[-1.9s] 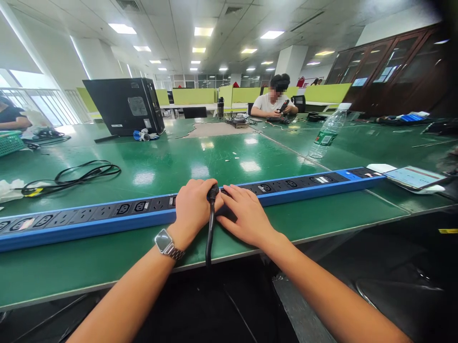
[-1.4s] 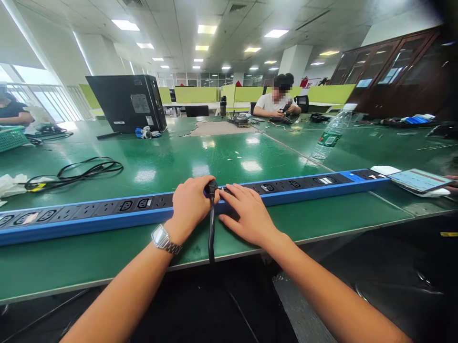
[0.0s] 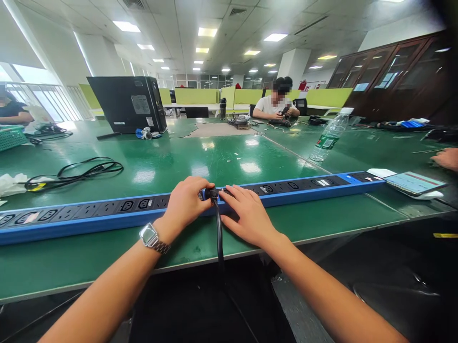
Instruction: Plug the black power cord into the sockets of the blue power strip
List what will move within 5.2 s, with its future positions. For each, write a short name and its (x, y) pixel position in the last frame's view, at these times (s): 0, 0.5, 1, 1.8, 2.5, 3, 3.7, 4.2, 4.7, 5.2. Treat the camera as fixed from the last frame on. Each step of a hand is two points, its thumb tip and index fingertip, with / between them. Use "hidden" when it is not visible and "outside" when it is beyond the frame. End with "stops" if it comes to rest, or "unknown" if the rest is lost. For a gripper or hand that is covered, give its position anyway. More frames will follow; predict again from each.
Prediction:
black power cord with plug: (218, 219) (220, 220) (218, 219) (211, 218) (180, 217) (167, 217) (165, 218) (154, 221) (171, 221) (183, 221)
left hand: (210, 198)/(213, 191) (212, 200)/(214, 188) (211, 199)/(214, 188) (209, 193)/(211, 184) (190, 195)/(189, 189) (177, 196)/(174, 186) (168, 198)/(170, 190) (164, 201)/(162, 193) (163, 199)/(164, 191) (167, 198)/(172, 191)

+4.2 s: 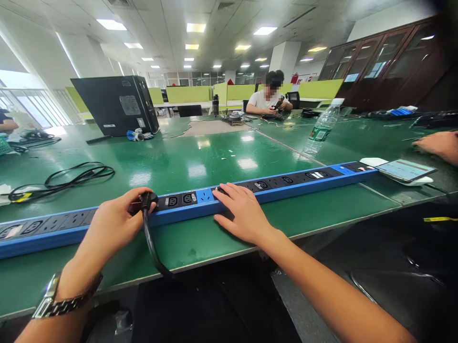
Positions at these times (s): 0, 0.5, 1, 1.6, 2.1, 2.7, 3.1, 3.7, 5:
black power cord with plug: (146, 225) (164, 224) (176, 223) (158, 224) (150, 226) (159, 224) (156, 225) (159, 225) (165, 223)
left hand: (155, 204)/(153, 196) (154, 202)/(155, 194) (159, 201)/(164, 193) (168, 201)/(165, 191) (167, 200)/(164, 191) (172, 201)/(168, 191) (168, 200)/(164, 192) (171, 201)/(165, 194) (171, 199)/(166, 190)

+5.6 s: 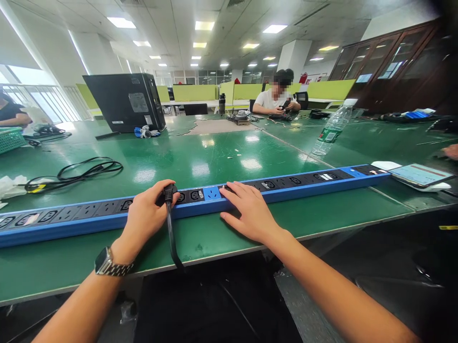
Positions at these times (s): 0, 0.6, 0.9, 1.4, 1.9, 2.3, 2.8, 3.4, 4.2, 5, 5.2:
black power cord with plug: (170, 219) (171, 218) (168, 217) (175, 216) (160, 219) (175, 218) (171, 219) (174, 218) (170, 218) stops

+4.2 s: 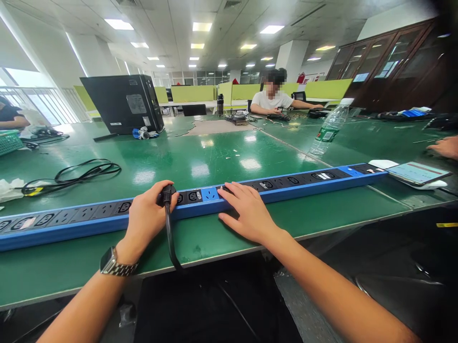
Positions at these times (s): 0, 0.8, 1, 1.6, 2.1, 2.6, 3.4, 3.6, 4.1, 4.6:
black power cord with plug: (168, 220) (169, 219) (167, 220) (167, 220) (172, 219) (174, 219) (175, 217) (179, 217) (185, 216) (181, 217)
left hand: (176, 195)/(172, 186) (174, 194)/(170, 186) (177, 195)/(171, 187) (179, 193)/(175, 186) (182, 193)/(178, 186) (185, 193)/(180, 187) (189, 192)/(185, 185) stops

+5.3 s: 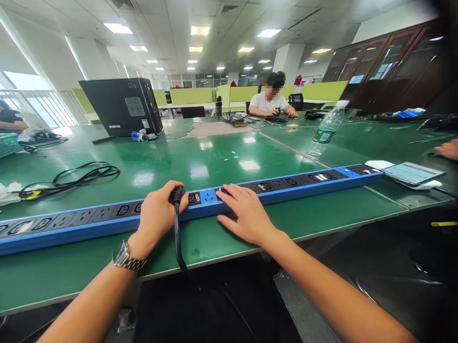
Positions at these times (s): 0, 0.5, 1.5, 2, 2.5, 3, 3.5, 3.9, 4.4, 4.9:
black power cord with plug: (177, 220) (172, 221) (171, 222) (175, 221) (168, 222) (177, 222) (176, 221) (175, 221) (167, 222) (150, 222)
left hand: (186, 194)/(183, 189) (186, 195)/(182, 190) (183, 196)/(181, 191) (186, 196)/(182, 190) (183, 196)/(179, 192) (185, 196)/(181, 191) (184, 196)/(180, 191) (184, 196)/(180, 191) (180, 192)/(177, 189) (166, 193)/(163, 191)

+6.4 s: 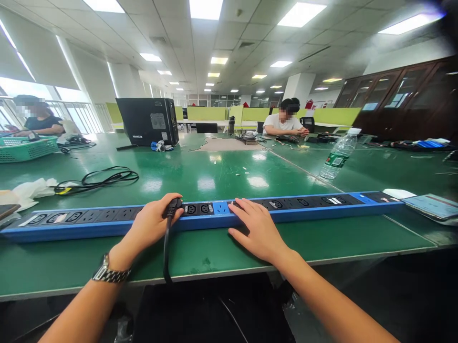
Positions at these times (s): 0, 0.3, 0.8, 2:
right hand: (232, 228)/(229, 206) (232, 228)/(228, 206) (239, 234)/(237, 213) (255, 237)/(266, 263)

